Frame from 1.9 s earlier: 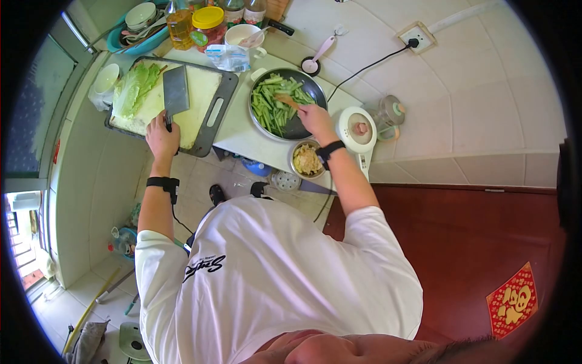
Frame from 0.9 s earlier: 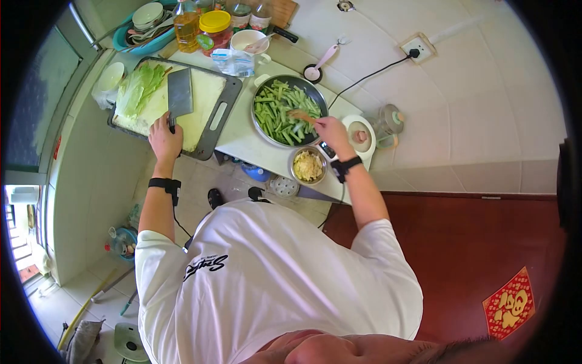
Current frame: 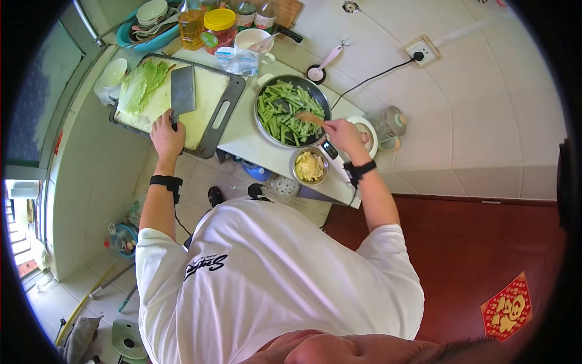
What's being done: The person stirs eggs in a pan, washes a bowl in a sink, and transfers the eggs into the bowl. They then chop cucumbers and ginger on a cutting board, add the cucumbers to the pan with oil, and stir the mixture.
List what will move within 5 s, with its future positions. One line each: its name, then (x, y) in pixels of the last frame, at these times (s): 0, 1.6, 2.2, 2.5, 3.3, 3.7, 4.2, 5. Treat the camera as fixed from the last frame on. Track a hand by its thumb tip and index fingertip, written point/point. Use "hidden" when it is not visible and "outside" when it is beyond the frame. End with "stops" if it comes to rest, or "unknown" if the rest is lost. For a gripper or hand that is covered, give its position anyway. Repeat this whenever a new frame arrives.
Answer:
wooden spatula: (317, 121) (304, 115) (306, 107) (309, 112) (289, 101) (282, 109) (313, 101) (314, 117)
right hand: (327, 127)/(327, 127) (312, 123)/(313, 123) (319, 127)/(315, 118) (324, 135)/(318, 123) (306, 116)/(295, 109) (307, 120)/(294, 113) (324, 120)/(317, 107) (232, 144)/(232, 129)

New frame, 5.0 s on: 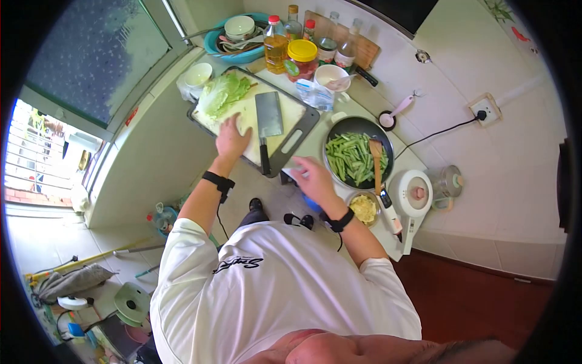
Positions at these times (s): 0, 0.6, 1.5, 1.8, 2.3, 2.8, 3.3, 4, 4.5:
cleaver with black handle: (268, 119) (242, 105) (267, 130) (273, 112) (253, 104) (255, 108) (257, 97) (261, 117) (259, 112)
chunk of ginger: hidden hidden hidden (268, 119) (265, 119) (264, 118) (261, 117) (271, 108) (271, 108)
small ginger end piece: hidden hidden hidden hidden hidden hidden (259, 121) (187, 60) (207, 64)
left hand: (249, 132)/(237, 116) (211, 112)/(211, 90) (238, 70)/(243, 66) (260, 120)/(267, 115) (259, 123)/(260, 118) (259, 121)/(260, 119) (255, 118)/(257, 115) (193, 61)/(193, 60) (224, 88)/(227, 81)
right hand: (295, 172)/(299, 158) (259, 154)/(266, 137) (276, 172)/(287, 164) (281, 159)/(292, 149) (266, 144)/(271, 139) (271, 155)/(277, 154) (267, 132)/(274, 135) (272, 164)/(279, 161) (271, 161)/(280, 156)

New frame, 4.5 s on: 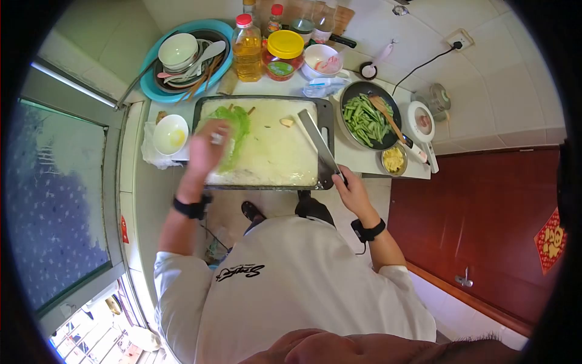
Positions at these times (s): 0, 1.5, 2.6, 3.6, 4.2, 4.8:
cleaver with black handle: (320, 145) (310, 141) (301, 135) (298, 127) (309, 144) (300, 135)
chunk of ginger: (287, 122) (289, 133) stops
left hand: (228, 133)/(226, 124) (294, 138)/(294, 136) stops
right hand: (335, 177)/(335, 166) (335, 176)/(333, 161) (321, 169)/(322, 162) (312, 155)/(316, 152) (332, 177)/(332, 169) (322, 167)/(323, 160)

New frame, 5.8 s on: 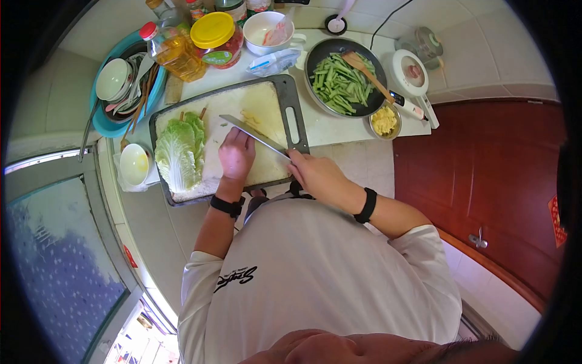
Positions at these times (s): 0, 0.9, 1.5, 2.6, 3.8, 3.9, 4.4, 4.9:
cleaver with black handle: (258, 136) (260, 138) (248, 120) (258, 137) (246, 123) (252, 129) (264, 140) (249, 120)
right hand: (292, 169)/(294, 159) (292, 169)/(295, 160) (270, 146)/(276, 139) (288, 170)/(293, 162) (270, 149)/(274, 141) (279, 161)/(283, 153) (292, 173)/(297, 165) (272, 149)/(278, 143)

